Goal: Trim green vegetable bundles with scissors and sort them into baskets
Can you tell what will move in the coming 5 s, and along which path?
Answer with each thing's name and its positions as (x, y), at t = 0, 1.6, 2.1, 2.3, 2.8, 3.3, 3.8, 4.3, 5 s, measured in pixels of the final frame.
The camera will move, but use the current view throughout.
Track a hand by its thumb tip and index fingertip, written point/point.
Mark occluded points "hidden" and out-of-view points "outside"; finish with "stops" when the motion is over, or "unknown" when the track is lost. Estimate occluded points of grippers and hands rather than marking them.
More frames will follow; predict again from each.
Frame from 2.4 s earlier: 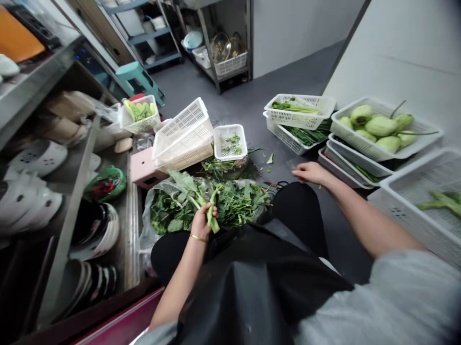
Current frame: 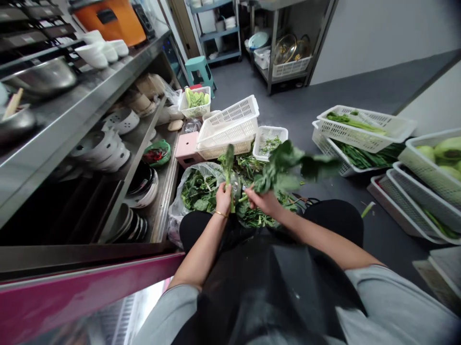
thick green vegetable stalk: (228, 177) (241, 196) (243, 197) (243, 196) (233, 195) (228, 199) (233, 199) (235, 195) (233, 205)
bunch of dark green leaves: (288, 168) (266, 162) (268, 159) (259, 158) hidden hidden hidden hidden hidden
left hand: (235, 184)/(233, 183) (240, 187)/(245, 192) (241, 188)/(247, 195) (240, 186)/(246, 193) (230, 187)/(238, 194) (220, 185)/(231, 199) (229, 184)/(237, 196) (242, 191)/(237, 189) (227, 187)/(233, 201)
right hand: (245, 185)/(247, 196) (255, 185)/(256, 193) (248, 182)/(250, 190) (245, 187)/(247, 190) (247, 189)/(252, 192) (239, 193)/(241, 197) (239, 207)/(243, 205) unknown

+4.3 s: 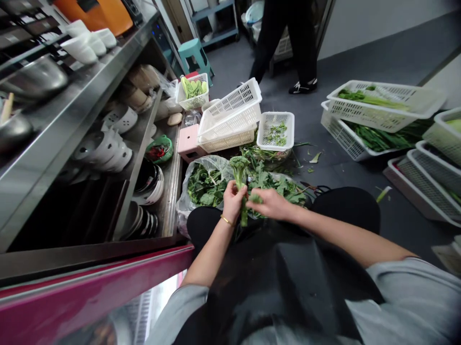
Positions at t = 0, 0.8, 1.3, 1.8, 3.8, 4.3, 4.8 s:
thick green vegetable stalk: (241, 192) (240, 202) (239, 200) (233, 188) hidden hidden hidden
left hand: (248, 187)/(243, 185) (232, 184)/(240, 198) (235, 185)/(240, 189) (232, 178)/(229, 177) (227, 181)/(227, 182) (197, 197)/(195, 195) unknown

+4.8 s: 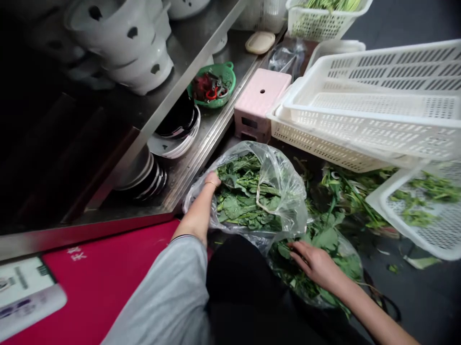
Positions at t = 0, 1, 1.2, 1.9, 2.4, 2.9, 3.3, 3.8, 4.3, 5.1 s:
small plastic bag of leaf trimmings: (317, 261) (317, 261) (317, 261) (317, 263) (329, 262) (328, 257) (336, 268) (331, 266) (332, 268) (324, 274)
right hand: (292, 251)/(287, 247) (313, 279)/(329, 258) (310, 276)/(319, 255) (350, 260)/(346, 257) (392, 277)/(400, 271) (348, 323)/(344, 322) outside outside/(342, 344) (327, 332)/(318, 323) unknown

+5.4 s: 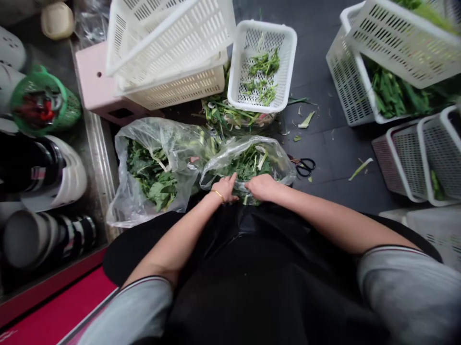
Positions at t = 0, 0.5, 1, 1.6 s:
small plastic bag of leaf trimmings: (249, 168) (243, 171) (241, 170) (243, 180)
left hand: (236, 197)/(235, 172) (242, 228)/(247, 220) (197, 174)/(199, 176) (187, 172)/(192, 177)
right hand: (254, 186)/(252, 186) (237, 142)/(237, 129) unknown

